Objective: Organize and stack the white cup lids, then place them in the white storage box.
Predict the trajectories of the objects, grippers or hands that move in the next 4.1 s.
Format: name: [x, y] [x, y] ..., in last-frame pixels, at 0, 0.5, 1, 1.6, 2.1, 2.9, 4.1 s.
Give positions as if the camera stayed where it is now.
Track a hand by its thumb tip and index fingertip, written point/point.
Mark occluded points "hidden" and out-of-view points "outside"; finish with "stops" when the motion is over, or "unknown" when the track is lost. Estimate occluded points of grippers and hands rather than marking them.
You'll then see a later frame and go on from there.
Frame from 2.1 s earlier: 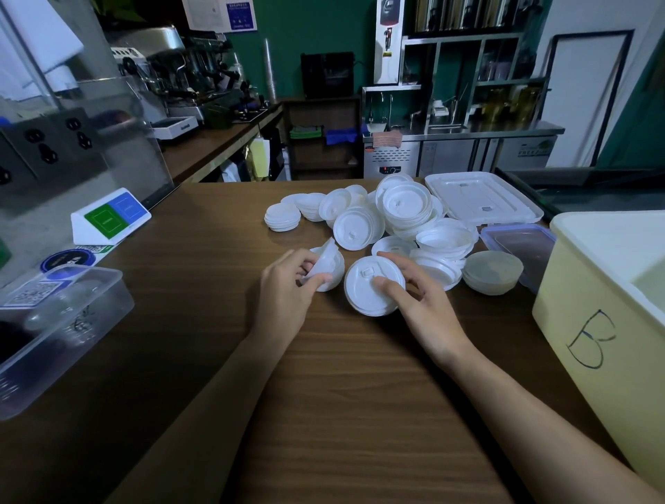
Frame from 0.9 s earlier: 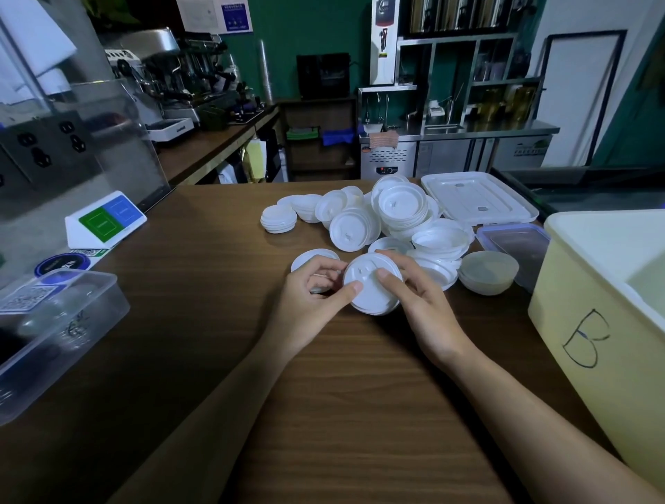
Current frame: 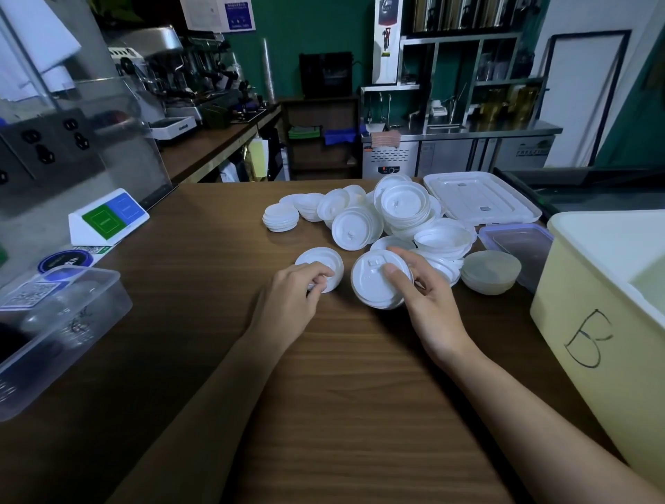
white cup lid: [320, 268] [332, 258] [363, 270] [380, 281] hidden hidden hidden
white cup lid: hidden [330, 271] [330, 271] [330, 271] [326, 273] [331, 250] [371, 279]
left hand: [318, 283]/[331, 273] [331, 272]/[331, 254] [339, 271]/[348, 259] [362, 281]/[351, 273] [331, 294]/[339, 284] [312, 252]/[317, 228] [364, 281]/[353, 260]

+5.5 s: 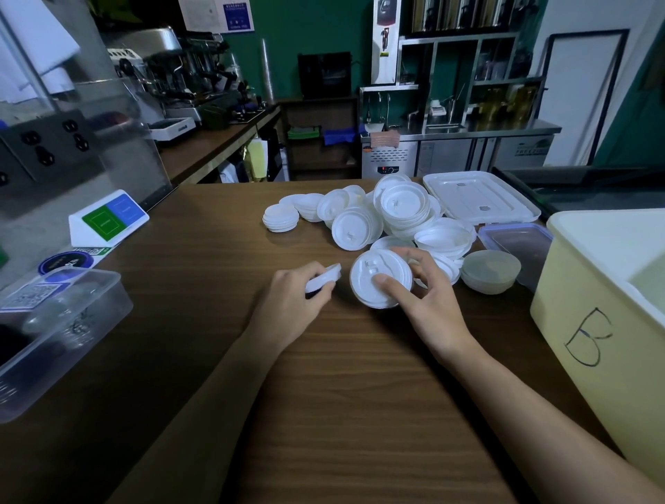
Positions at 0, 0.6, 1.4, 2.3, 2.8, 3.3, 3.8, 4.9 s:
stack of white cup lids: [380, 279] [382, 279] [384, 281] [391, 294] [464, 310] [460, 307] [403, 288] [403, 289]
white cup lid: [323, 277] [332, 251] [369, 275] [392, 292] hidden hidden hidden hidden
white cup lid: hidden hidden hidden hidden hidden [410, 275] [335, 273] [397, 286]
left hand: [329, 286]/[328, 285] [340, 270]/[327, 269] [347, 274]/[351, 271] [364, 277]/[369, 270] [408, 278]/[418, 236] [403, 281]/[416, 252] [328, 277]/[319, 244] [378, 278]/[382, 257]
right hand: [377, 278]/[389, 251] [383, 274]/[392, 253] [395, 258]/[381, 246] [389, 290]/[391, 265] [461, 309]/[471, 279] [455, 307]/[468, 278] [396, 284]/[408, 260] [423, 274]/[402, 255]

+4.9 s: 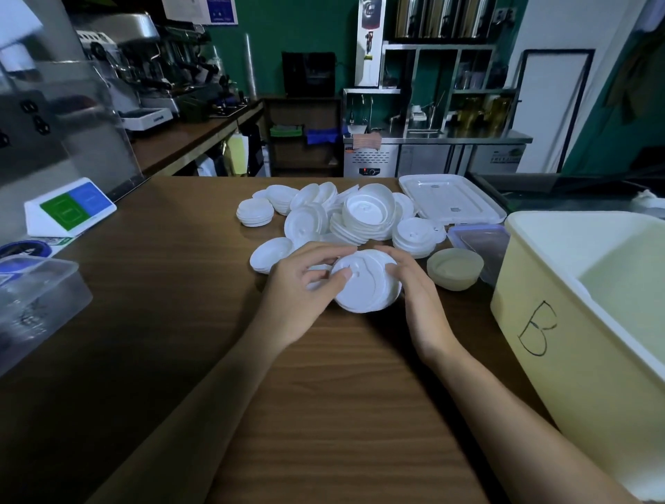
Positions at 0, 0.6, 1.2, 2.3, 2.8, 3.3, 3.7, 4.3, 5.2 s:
stack of white cup lids: [370, 283] [365, 285] [364, 287] [378, 273] [384, 271] [374, 276] stops
white cup lid: hidden hidden hidden [323, 258] [346, 260] [364, 272] [371, 277] hidden hidden
left hand: [345, 271]/[350, 250] [350, 272]/[348, 245] [341, 272]/[338, 263] [304, 255]/[304, 241] [327, 266]/[330, 244] [342, 275]/[343, 257] [352, 281]/[347, 259] [322, 296]/[325, 284] [314, 297]/[319, 293]
right hand: [389, 268]/[370, 250] [360, 282]/[366, 257] [361, 282]/[366, 256] [374, 268]/[384, 245] [387, 254]/[383, 239] [388, 250]/[373, 242] [373, 268]/[372, 252] [380, 260]/[380, 249] [372, 274]/[378, 250]

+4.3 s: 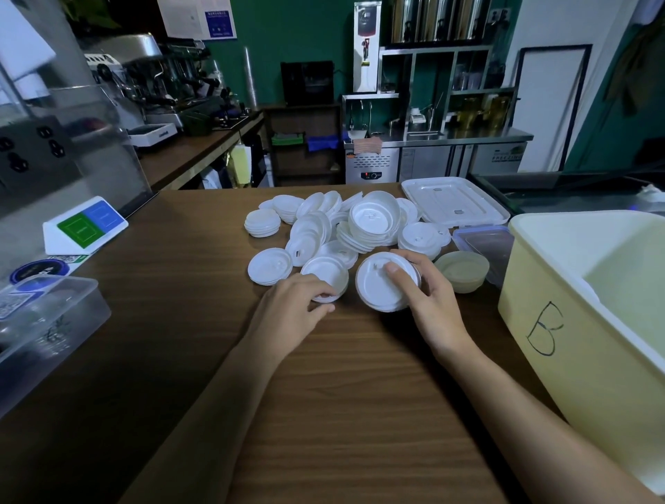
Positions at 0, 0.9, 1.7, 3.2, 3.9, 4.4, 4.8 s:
white cup lid: [324, 279] [324, 282] [324, 236] [371, 252] hidden hidden hidden
white cup lid: hidden hidden [327, 266] [327, 266] [331, 268] [349, 249] [381, 255]
left hand: [332, 304]/[335, 292] [325, 305]/[329, 301] [320, 267]/[308, 241] [358, 279]/[351, 271] [338, 299]/[332, 288] [338, 273]/[336, 252] [371, 283]/[355, 262]
right hand: [388, 267]/[387, 255] [380, 281]/[385, 257] [380, 278]/[390, 251] [377, 281]/[379, 261] [389, 269]/[391, 254] [389, 261]/[392, 249] [389, 268]/[388, 249]

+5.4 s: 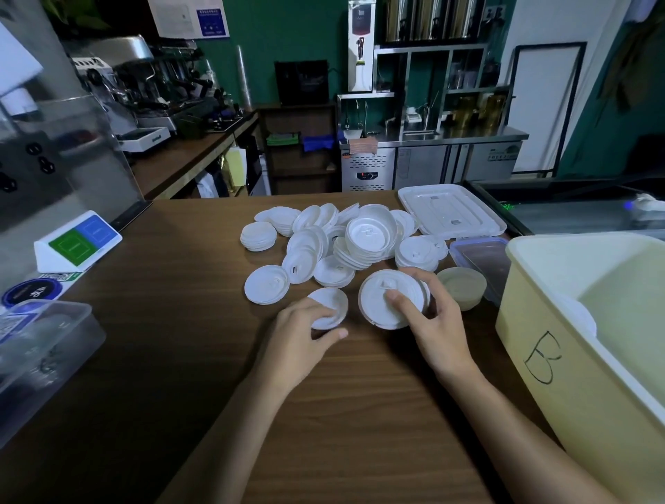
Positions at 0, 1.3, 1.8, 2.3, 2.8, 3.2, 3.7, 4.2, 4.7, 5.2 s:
stack of white cup lids: [393, 298] [379, 305] [383, 305] [383, 304] [385, 302] [386, 300] [376, 307] [376, 312] [370, 321] [394, 304]
white cup lid: [326, 309] [376, 305] hidden hidden hidden hidden hidden hidden hidden hidden
white cup lid: [267, 284] [267, 284] [267, 284] [294, 294] [324, 282] [359, 304] [374, 307] [376, 312] hidden hidden
left hand: [343, 328]/[336, 310] [353, 301]/[348, 289] [307, 294]/[308, 280] [289, 314]/[302, 302] [303, 284]/[305, 262] [337, 299]/[339, 274] [350, 303]/[348, 285] [365, 308]/[362, 283] [368, 324]/[359, 295] [390, 304]/[378, 277]
right hand: [389, 294]/[396, 272] [381, 302]/[381, 276] [378, 303]/[384, 276] [381, 301]/[387, 275] [381, 297]/[390, 274] [383, 300]/[384, 270] [367, 315]/[377, 277] [377, 313]/[377, 283] [369, 320]/[374, 286] [399, 297]/[397, 260]

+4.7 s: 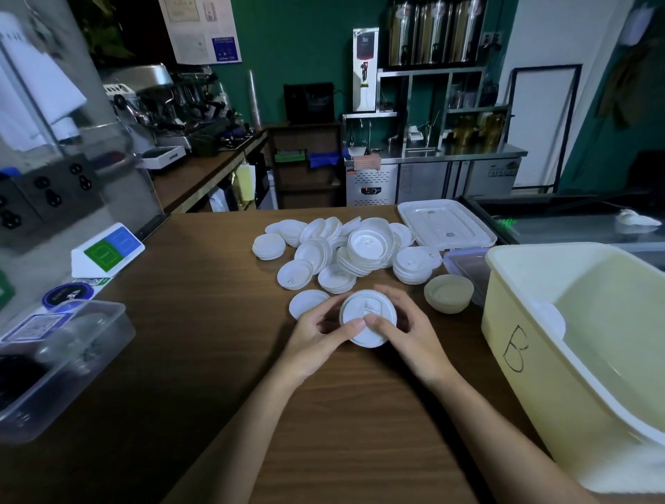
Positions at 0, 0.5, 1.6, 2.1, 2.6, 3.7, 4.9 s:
stack of white cup lids: [368, 318] [385, 299] [664, 348] [609, 370] [617, 375] [600, 339] [596, 326]
left hand: [365, 320]/[358, 296] [380, 295]/[372, 276] outside/[616, 319] [635, 371]/[586, 340] [620, 357]/[596, 325] [587, 336]/[583, 283] [326, 327]/[313, 301]
right hand: [367, 316]/[371, 288] [387, 290]/[387, 262] [645, 302]/[611, 316] [599, 337]/[584, 342] [629, 384]/[607, 326] [600, 332]/[603, 293] [348, 324]/[347, 296]

